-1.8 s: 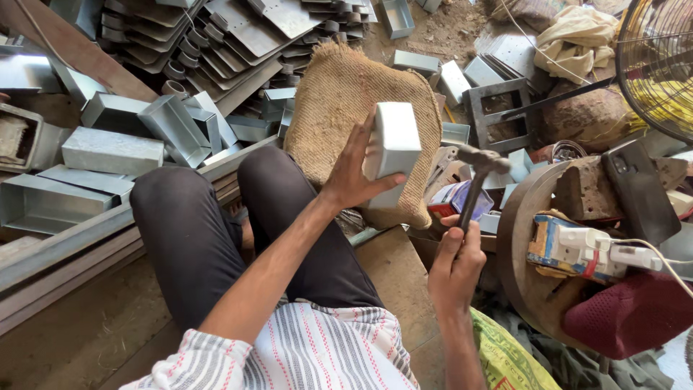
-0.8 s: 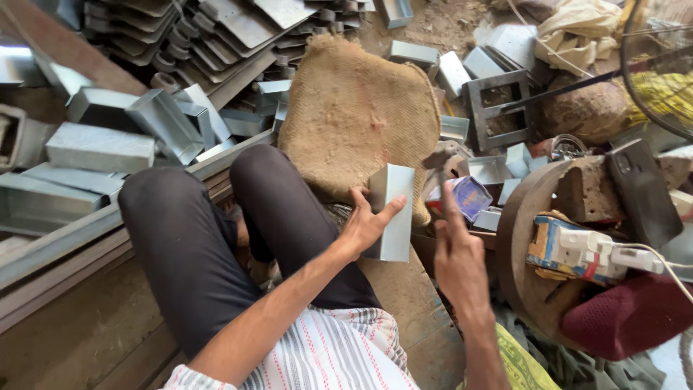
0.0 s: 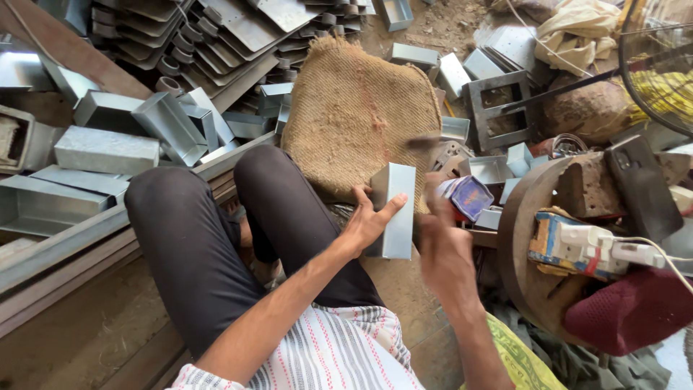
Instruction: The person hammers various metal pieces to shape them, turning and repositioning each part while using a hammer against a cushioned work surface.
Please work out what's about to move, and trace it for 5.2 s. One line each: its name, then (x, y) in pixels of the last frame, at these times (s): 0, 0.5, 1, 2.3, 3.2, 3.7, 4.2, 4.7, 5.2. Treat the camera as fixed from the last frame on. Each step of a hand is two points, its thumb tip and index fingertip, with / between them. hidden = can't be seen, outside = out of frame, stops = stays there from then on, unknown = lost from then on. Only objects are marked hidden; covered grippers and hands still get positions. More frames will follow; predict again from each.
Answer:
open galvanized metal box: (394, 210) (392, 209) (395, 175) (382, 145) (395, 175) (396, 173) (394, 180) (396, 179) (394, 186)
ball-peen hammer: (431, 179) (418, 187) (460, 233) (450, 235) (466, 159) (435, 165) (441, 169) (447, 156) (458, 170)
left hand: (404, 198)/(369, 189) (403, 198)/(367, 188) (408, 217)/(368, 146) (381, 162)/(410, 138) (383, 215)/(391, 137) (384, 215)/(390, 138) (382, 220)/(391, 142) stops
right hand: (430, 219)/(445, 173) (426, 216)/(443, 175) (446, 257)/(469, 226) (433, 259)/(452, 229) (463, 205)/(476, 156) (451, 195)/(455, 146) (451, 206)/(453, 158) (452, 202)/(456, 156) (460, 206)/(466, 159)

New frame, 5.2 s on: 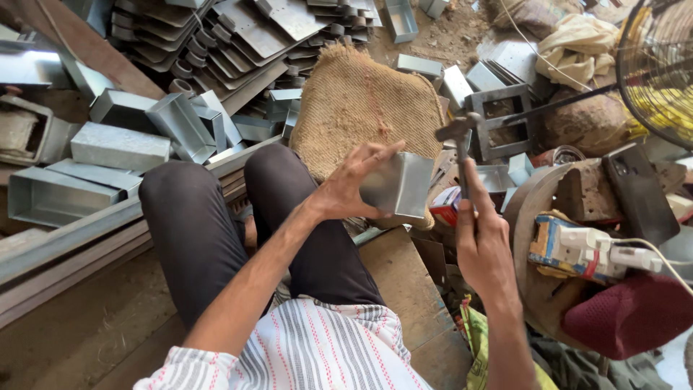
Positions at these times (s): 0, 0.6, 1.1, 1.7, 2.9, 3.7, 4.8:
open galvanized metal box: (398, 187) (356, 142) (356, 142) (356, 142) (356, 142) (369, 152) (396, 126)
ball-peen hammer: (462, 163) (393, 204) (393, 204) (393, 204) (393, 204) (463, 168) (470, 184)
left hand: (387, 223)/(400, 147) (413, 167)/(403, 105) (593, 274)/(596, 152) (582, 192)/(584, 106) (417, 142)/(420, 79) (375, 173)/(385, 144) (397, 160)/(399, 153)
right hand: (463, 206)/(469, 160) (414, 256)/(418, 222) (396, 229)/(408, 201) (363, 194)/(376, 167) (401, 203)/(423, 186) (443, 223)/(439, 219) (441, 242)/(437, 248)

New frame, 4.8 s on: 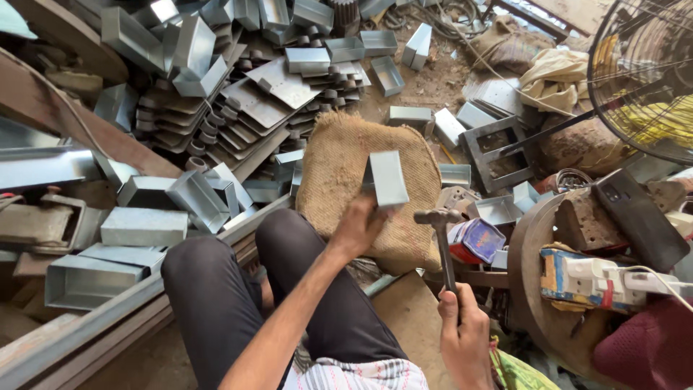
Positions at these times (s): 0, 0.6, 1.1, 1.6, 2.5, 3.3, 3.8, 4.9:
open galvanized metal box: (383, 184) (388, 190) (387, 190) (387, 188) (383, 190) (379, 215) (378, 206) (375, 205)
ball-peen hammer: (445, 255) (430, 247) (448, 254) (469, 242) (411, 237) (461, 253) (504, 253) (472, 246)
left hand: (391, 213)/(393, 206) (396, 226)/(375, 163) (391, 224)/(370, 168) (392, 223)/(370, 166) (392, 223)/(369, 164) (391, 206)/(380, 203) stops
right hand: (447, 292)/(445, 298) (443, 287)/(444, 284) (447, 288)/(449, 281) (465, 283)/(464, 282) (435, 273)/(434, 273) (455, 293)/(448, 298) (479, 293)/(475, 300) (458, 292)/(455, 290)

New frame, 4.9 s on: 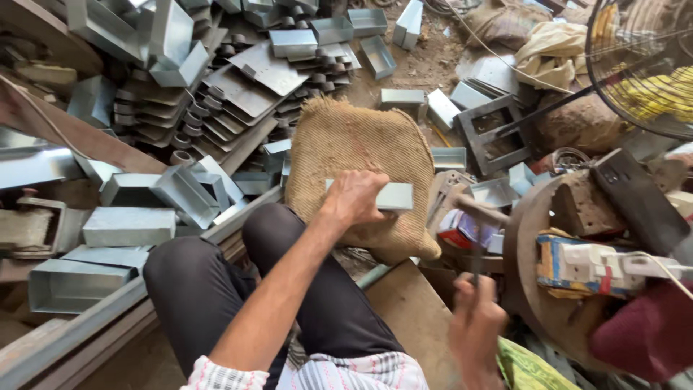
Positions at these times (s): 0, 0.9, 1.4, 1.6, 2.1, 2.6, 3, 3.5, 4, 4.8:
open galvanized metal box: (374, 196) (373, 197) (374, 198) (375, 198) (374, 199) (369, 214) (378, 204) (364, 174) (361, 179) (357, 176)
ball-peen hammer: (478, 244) (561, 317) (448, 240) (484, 242) (426, 244) (450, 263) (458, 257) (433, 248) (423, 230) (407, 220)
left hand: (394, 213)/(376, 190) (391, 213)/(374, 192) (394, 214)/(376, 191) (394, 214)/(375, 192) (395, 215)/(375, 193) (380, 230)/(374, 178) (383, 236)/(387, 178) (374, 208)/(344, 156) (377, 210)/(346, 160) (374, 209)/(340, 161)
right hand: (461, 283)/(458, 281) (487, 289)/(483, 292) (438, 273)/(433, 279) (463, 273)/(457, 278) (424, 273)/(424, 277) (443, 294)/(435, 302) (454, 290)/(441, 297) (436, 283)/(425, 287) (423, 268)/(419, 268) (417, 258)/(416, 264)

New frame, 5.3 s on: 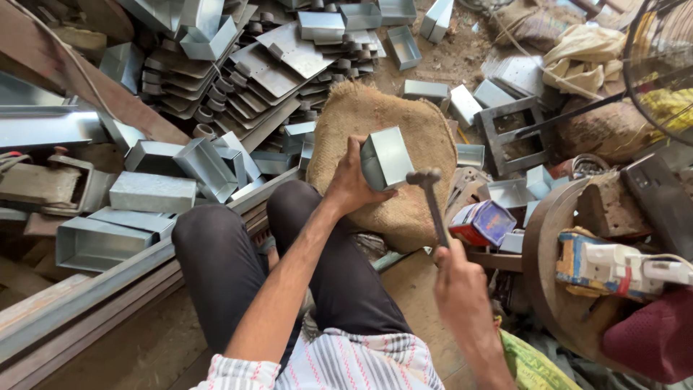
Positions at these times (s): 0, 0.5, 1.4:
ball-peen hammer: (434, 210) (416, 214) (467, 217)
right hand: (443, 251)/(441, 263) (421, 250)/(425, 255) (460, 257)/(451, 261)

